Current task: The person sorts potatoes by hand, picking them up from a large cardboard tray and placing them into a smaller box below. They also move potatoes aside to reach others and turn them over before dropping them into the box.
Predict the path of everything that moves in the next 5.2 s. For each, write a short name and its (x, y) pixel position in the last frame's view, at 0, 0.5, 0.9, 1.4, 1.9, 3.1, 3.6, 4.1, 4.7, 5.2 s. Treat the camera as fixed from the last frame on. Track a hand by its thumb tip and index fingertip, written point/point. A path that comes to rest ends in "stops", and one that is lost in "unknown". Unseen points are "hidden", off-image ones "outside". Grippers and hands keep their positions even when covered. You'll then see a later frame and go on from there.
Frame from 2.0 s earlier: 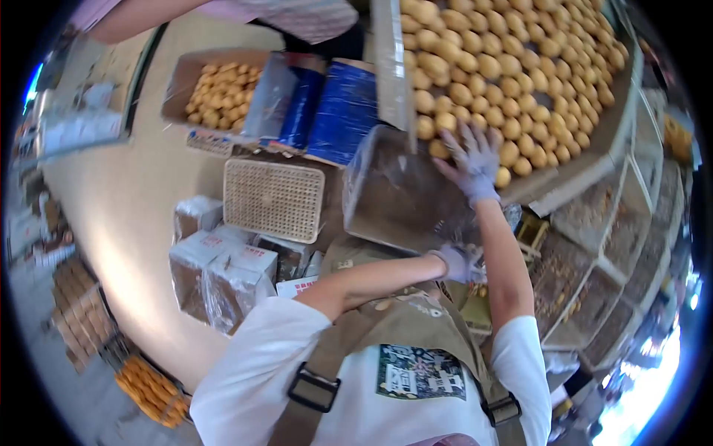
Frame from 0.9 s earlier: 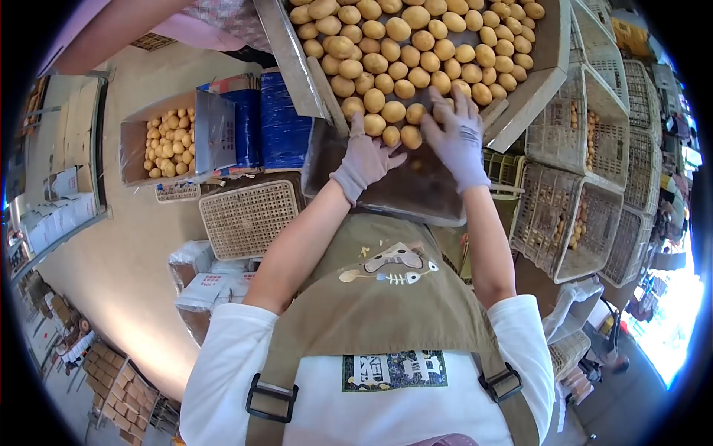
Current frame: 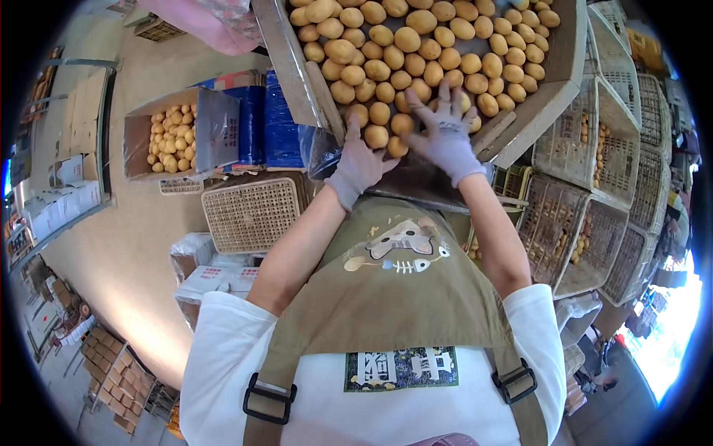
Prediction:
left hand: (353, 112)/(381, 116) (355, 118)/(392, 117) (356, 119)/(398, 113) (352, 120)/(394, 120) (355, 120)/(395, 116) (359, 111)/(392, 115) (369, 131)/(380, 125) (360, 114)/(382, 119) (356, 115)/(395, 117) (362, 117)/(406, 115)
right hand: (409, 129)/(412, 95) (391, 115)/(384, 95) (542, 122)/(552, 104) (375, 81)/(371, 68) (558, 123)/(573, 108) (435, 98)/(447, 72) (430, 101)/(437, 78) (412, 133)/(415, 108) (416, 108)/(408, 88) (544, 107)/(548, 88)

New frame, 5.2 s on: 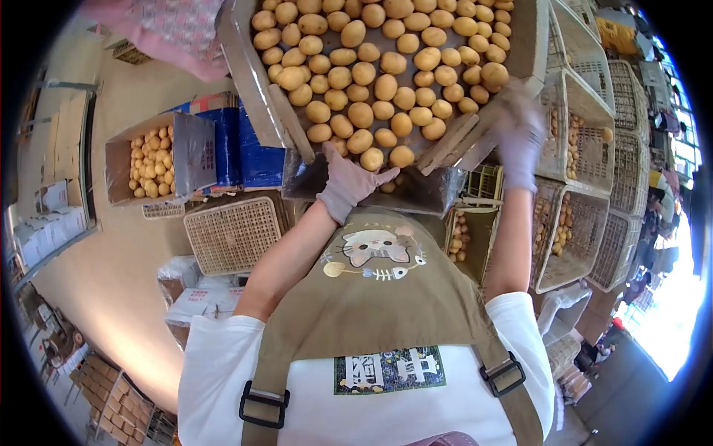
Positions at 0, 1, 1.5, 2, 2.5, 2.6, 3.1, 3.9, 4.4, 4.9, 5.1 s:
large yellow potato: (495, 76) (495, 76) (466, 87) (606, 246) hidden hidden hidden hidden hidden hidden hidden
long yellow potato: hidden hidden hidden hidden hidden hidden hidden hidden (375, 113) (381, 118) (407, 131)
left hand: (326, 134)/(370, 128) (332, 145)/(352, 147) (314, 132)/(356, 128) (323, 125)/(361, 123) (316, 131)/(353, 127) (322, 131)/(359, 130) (315, 129)/(343, 141) (326, 132)/(347, 139) (316, 134)/(352, 134) (315, 132)/(361, 130) (312, 128)/(357, 124)
right hand: (504, 106)/(506, 87) (394, 131)/(395, 105) (456, 101)/(456, 80) (596, 244)/(613, 240) (549, 183)/(564, 170) (559, 198)/(573, 192) (555, 300)/(559, 311) (534, 304)/(532, 306) (524, 201)/(535, 182) (369, 156)/(357, 131) (400, 136)/(408, 111)

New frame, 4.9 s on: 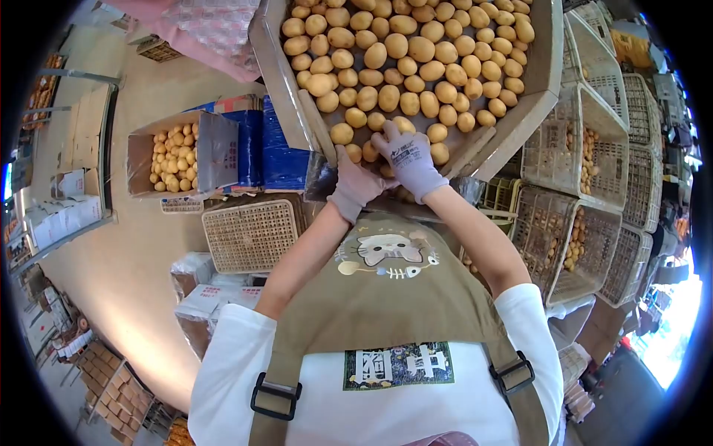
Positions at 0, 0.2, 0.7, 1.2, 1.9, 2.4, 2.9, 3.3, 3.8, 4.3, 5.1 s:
long yellow potato: (403, 127) (428, 141) hidden hidden hidden hidden hidden hidden hidden hidden hidden
yellow potato: hidden hidden (392, 150) (611, 296) hidden hidden hidden hidden hidden hidden hidden
oval yellow potato: (421, 49) (421, 49) (421, 49) (421, 49) (421, 49) (410, 75) (589, 302) hidden hidden hidden hidden
left hand: (341, 137)/(384, 138) (338, 133)/(380, 132) (340, 139)/(386, 139) (354, 137)/(383, 136) (366, 156)/(377, 157) (348, 142)/(381, 140) (352, 140)/(384, 141) (341, 144)/(380, 145) (342, 145)/(376, 141) (342, 147)/(381, 140) (343, 145)/(377, 146)
right hand: (391, 163)/(380, 139) (422, 144)/(430, 121) (392, 162)/(390, 140) (602, 290)/(613, 296) (431, 141)/(433, 120) (407, 88)/(411, 65) (588, 305)/(586, 289) (507, 195)/(517, 178) (434, 142)/(435, 112) (383, 163)/(378, 136) (415, 157)/(420, 129)

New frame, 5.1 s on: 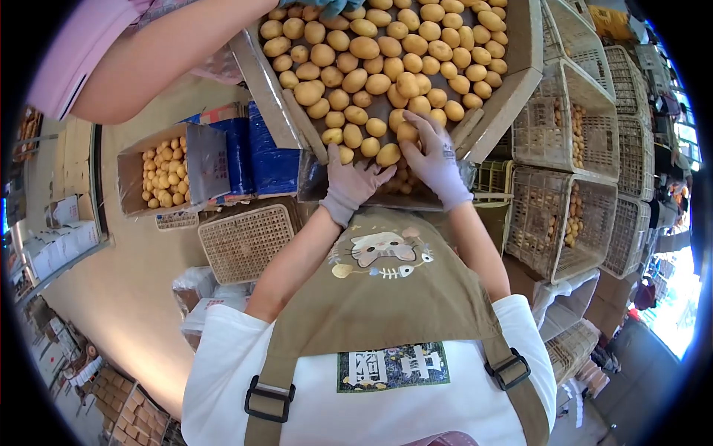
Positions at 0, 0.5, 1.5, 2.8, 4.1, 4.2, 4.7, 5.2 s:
yellow potato: hidden hidden hidden hidden hidden hidden (353, 108) (479, 183)
left hand: (331, 141)/(365, 139) (348, 150)/(356, 145) (328, 135)/(365, 128) (332, 137)/(367, 132) (338, 150)/(343, 125) (326, 133)/(360, 126) stops
right hand: (405, 144)/(407, 116) (405, 145)/(407, 124) (386, 135)/(376, 119) (397, 112)/(392, 97) (388, 148)/(383, 115) (400, 155)/(393, 129) (355, 120)/(346, 96) (466, 190)/(479, 168)

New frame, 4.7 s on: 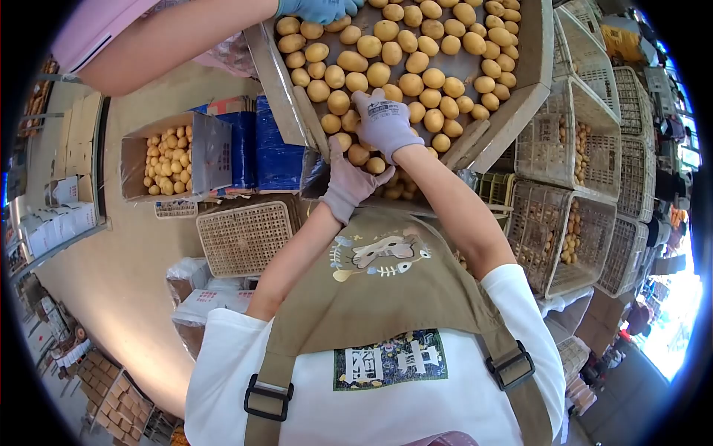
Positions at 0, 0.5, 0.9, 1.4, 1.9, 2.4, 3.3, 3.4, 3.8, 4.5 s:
yellow potato: (362, 110) (481, 193) hidden hidden hidden hidden hidden hidden hidden hidden
left hand: (333, 133)/(372, 135) (334, 137)/(368, 134) (352, 139)/(374, 142) (337, 140)/(374, 137) (351, 135)/(375, 141) (399, 165)/(387, 135) (351, 147)/(358, 146) (357, 154)/(363, 145) (339, 141)/(362, 143) (345, 132)/(370, 132)
right hand: (364, 122)/(356, 98) (468, 199)/(482, 178) (450, 163)/(457, 139) (432, 121)/(438, 91) (435, 130)/(433, 112) (452, 114)/(465, 95) (410, 128)/(418, 99) (387, 157)/(387, 128) (402, 122)/(395, 103) (366, 131)/(356, 114)

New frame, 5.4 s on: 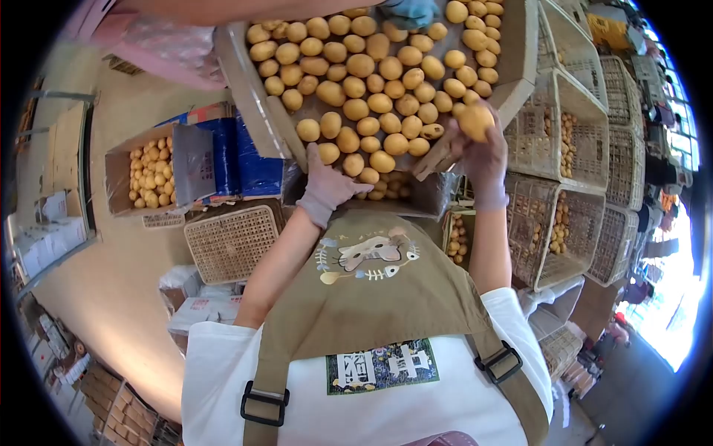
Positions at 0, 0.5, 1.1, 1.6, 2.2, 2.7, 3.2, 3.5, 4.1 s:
large yellow potato: (476, 120) (580, 303) hidden hidden hidden hidden hidden hidden hidden
brownish yellow potato: hidden hidden hidden hidden hidden hidden (372, 80) (372, 80) (343, 120)
left hand: (326, 146)/(345, 134) (323, 139)/(356, 141) (336, 157)/(344, 154) (313, 136)/(348, 134) (304, 135)/(351, 133) (313, 142)/(345, 138) (312, 142)/(340, 140) (328, 146)/(347, 144) (309, 138)/(345, 135)
right hand: (490, 124)/(473, 100) (579, 279)/(577, 272) (397, 167)/(400, 146) (382, 144)/(382, 125) (407, 120)/(401, 107) (369, 158)/(369, 139) (384, 126)/(383, 105) (387, 137)/(384, 112) (354, 118)/(346, 105)

